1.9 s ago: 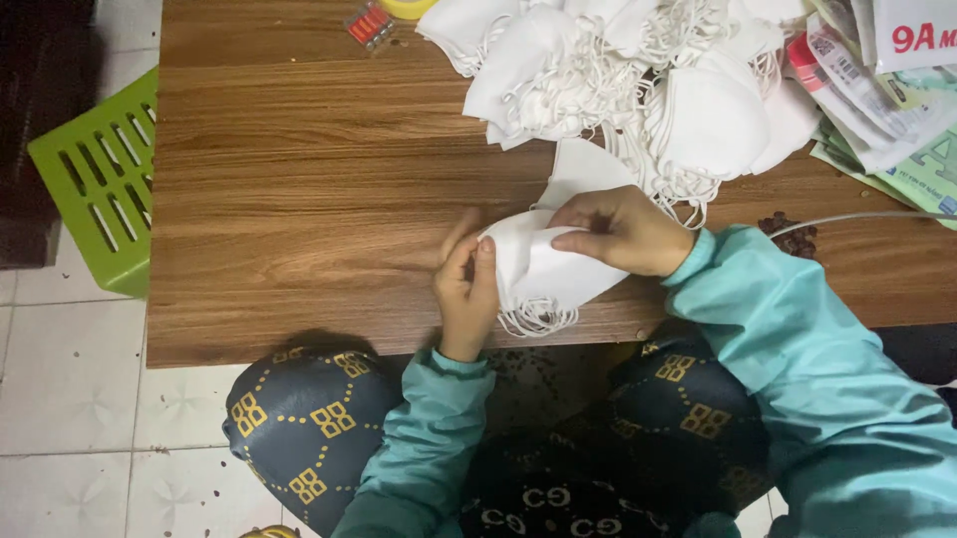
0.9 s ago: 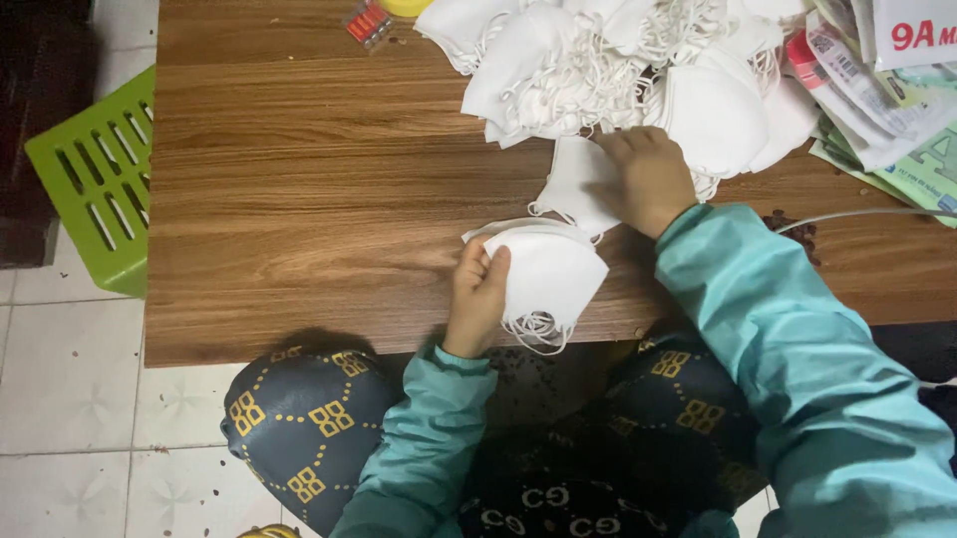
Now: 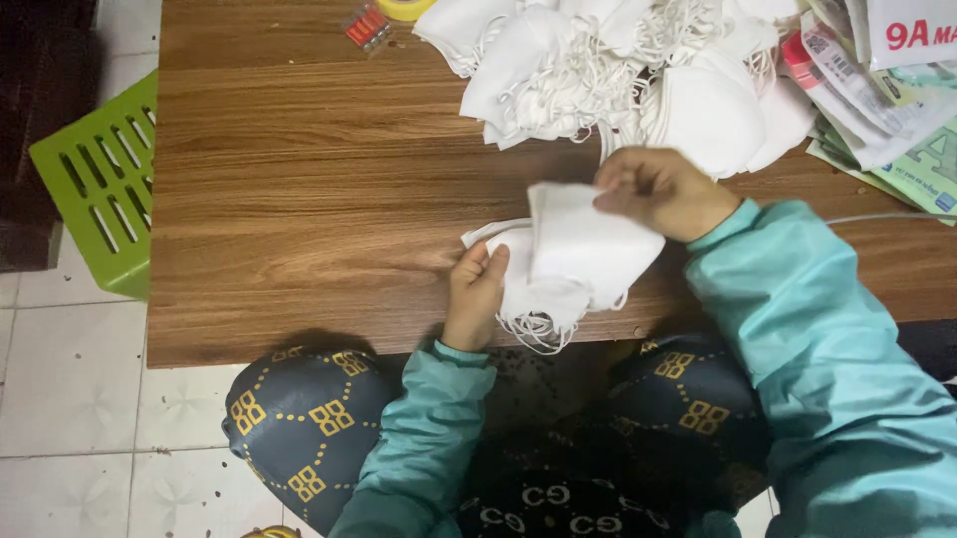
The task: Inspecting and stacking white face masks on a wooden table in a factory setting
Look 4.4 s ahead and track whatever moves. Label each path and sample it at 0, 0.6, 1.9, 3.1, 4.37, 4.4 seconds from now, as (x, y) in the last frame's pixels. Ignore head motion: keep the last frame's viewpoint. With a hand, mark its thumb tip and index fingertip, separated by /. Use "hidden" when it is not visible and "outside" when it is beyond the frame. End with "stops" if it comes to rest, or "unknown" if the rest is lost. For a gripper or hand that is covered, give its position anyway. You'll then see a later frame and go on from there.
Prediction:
stack of white face masks: (526, 278) (534, 275) (503, 262) (534, 268) stops
bunch of white face masks: (586, 242) (561, 280) (552, 268) (607, 161) stops
left hand: (501, 246)/(509, 238) (507, 240)/(517, 234) (447, 239)/(456, 233) (490, 241)/(499, 237) (497, 244)/(508, 235) (496, 244)/(508, 236)
right hand: (600, 201)/(596, 182) (561, 240)/(560, 232) (540, 245)/(543, 208) (617, 162)/(618, 140) (770, 234)/(786, 206) (768, 240)/(784, 210)

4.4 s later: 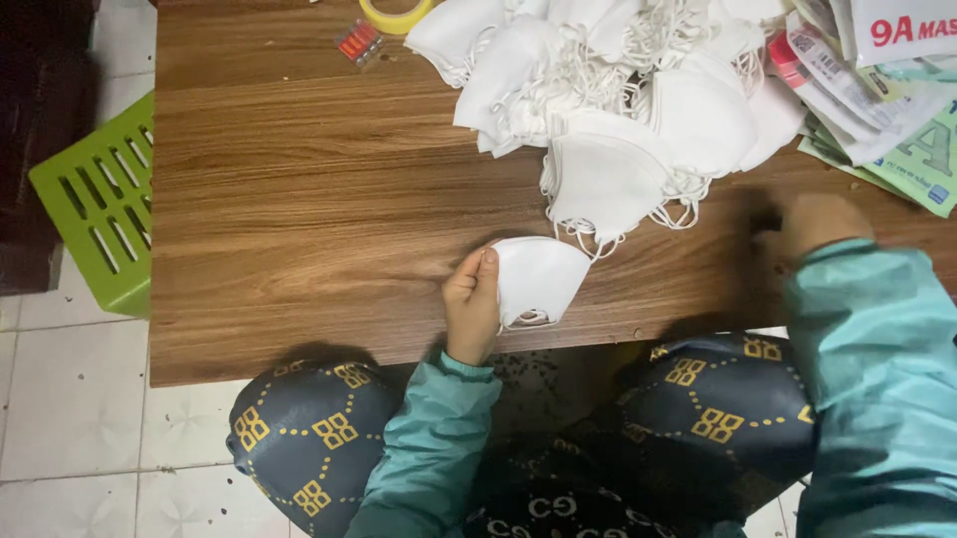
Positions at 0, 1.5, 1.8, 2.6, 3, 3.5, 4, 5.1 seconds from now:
stack of white face masks: (537, 278) (522, 276) (529, 283) (531, 283) (529, 281) (528, 283) (504, 280) (526, 276)
white face mask: hidden hidden hidden (589, 183) (592, 180) (589, 180) (562, 277) (528, 276)
left hand: (491, 255)/(503, 245) (477, 253)/(487, 245) stops
right hand: (762, 240)/(776, 210) (543, 220)/(534, 204) (589, 192)/(592, 155) (612, 161)/(613, 143) (616, 152)/(615, 141) (607, 174)/(610, 160) (545, 257)/(540, 236) (601, 184)/(605, 143)

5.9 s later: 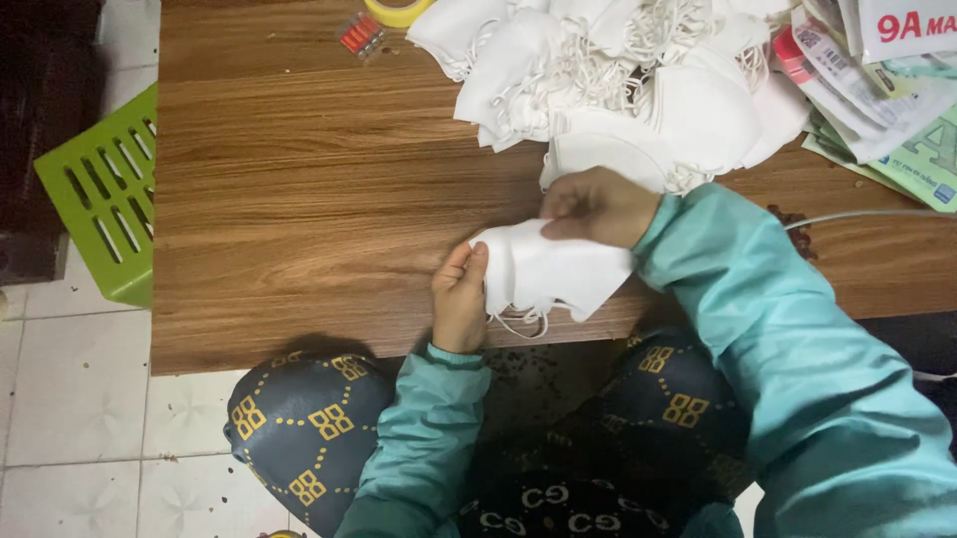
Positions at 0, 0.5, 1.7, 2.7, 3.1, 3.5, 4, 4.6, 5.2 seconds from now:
stack of white face masks: (508, 275) (533, 278) (533, 272) (520, 274) (532, 275) (534, 271) (534, 271) (532, 270) (523, 275)
white face mask: (565, 269) (549, 278) (536, 273) hidden hidden hidden hidden hidden hidden
white face mask: hidden (605, 162) (594, 166) (547, 268) (543, 278) (536, 271) (535, 271) (534, 270) hidden
white face mask: hidden hidden hidden hidden (597, 162) (597, 162) (590, 165) (590, 168) (551, 257)
right hand: (547, 231)/(545, 219) (520, 247)/(522, 231) (625, 151)/(616, 143) (535, 233)/(535, 221) (528, 238)/(533, 225) (603, 179)/(610, 141) (609, 176)/(612, 142) (615, 143)/(617, 133) (544, 217)/(544, 203)

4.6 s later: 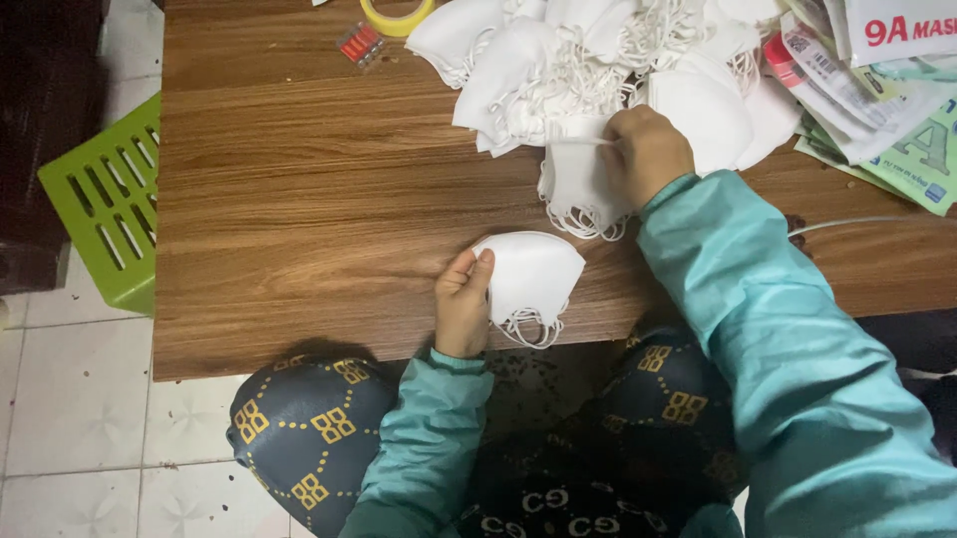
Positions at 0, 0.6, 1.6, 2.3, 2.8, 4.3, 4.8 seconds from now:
white face mask: (586, 172) (549, 260) (537, 272) (537, 273) (538, 276) hidden hidden
white face mask: hidden hidden (589, 168) (588, 167) (588, 167) (539, 270) (537, 273)
right hand: (610, 148)/(612, 138) (542, 221)/(542, 208) (616, 172)/(618, 133) (618, 165)/(620, 144) (616, 171)/(618, 137) (538, 225)/(537, 215) (621, 174)/(616, 126)

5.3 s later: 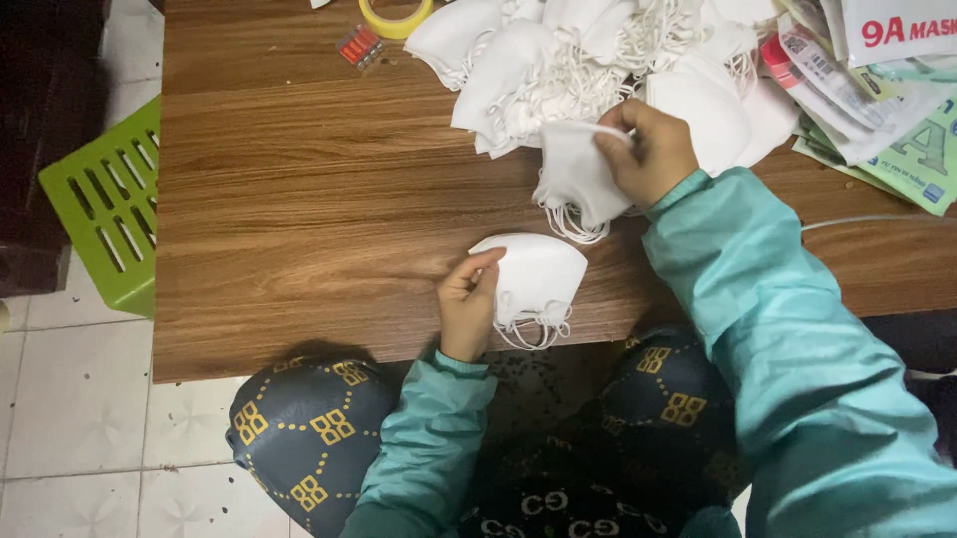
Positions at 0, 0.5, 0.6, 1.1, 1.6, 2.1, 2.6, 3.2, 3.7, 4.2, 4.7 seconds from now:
white face mask: (585, 169) (542, 281) (542, 280) (537, 276) (536, 275) hidden hidden hidden hidden hidden hidden
white face mask: hidden (594, 167) (594, 167) (594, 167) (587, 163) (545, 265) (543, 278) stops
right hand: (601, 141)/(602, 135) (528, 250)/(528, 236) (529, 245)/(527, 230) (618, 178)/(620, 144) (612, 136)/(620, 136) (545, 232)/(547, 223) (541, 249)/(540, 237) (546, 254)/(544, 240) (603, 182)/(605, 139) (613, 155)/(608, 145) (609, 145)/(611, 132)

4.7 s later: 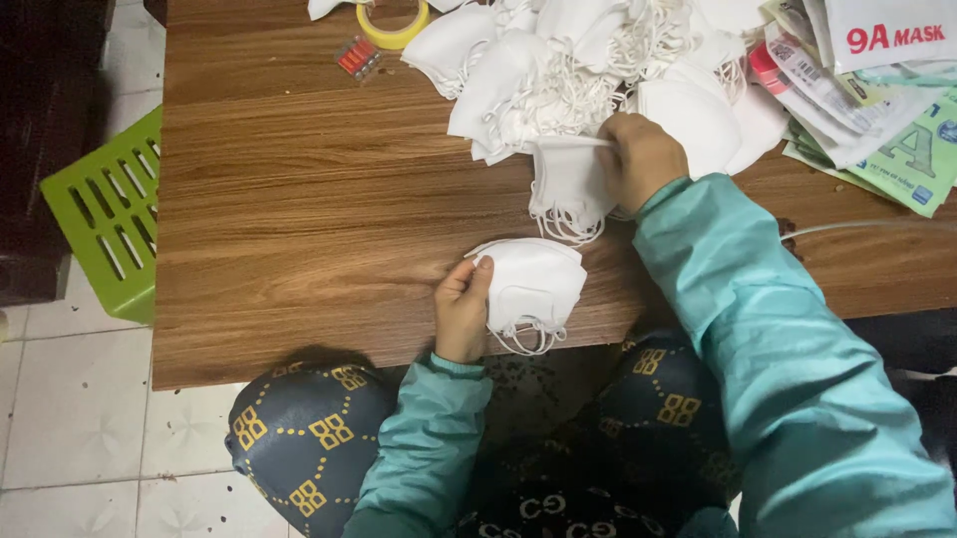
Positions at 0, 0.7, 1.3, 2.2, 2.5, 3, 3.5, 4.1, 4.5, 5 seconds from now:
white face mask: (574, 176) (580, 174) (578, 181) (536, 279) (536, 280) (534, 276) (533, 276) (525, 275) hidden hidden
white face mask: hidden hidden hidden (583, 170) (583, 170) (583, 170) (583, 170) (559, 189) (536, 262) (534, 276)
right hand: (604, 152)/(605, 138) (604, 185)/(609, 144) (602, 166)/(606, 148) (526, 248)/(530, 239) (526, 250)/(528, 239) (576, 182)/(578, 160) (610, 176)/(609, 129) (581, 158)/(582, 147) (543, 226)/(543, 218) (534, 242)/(536, 234)

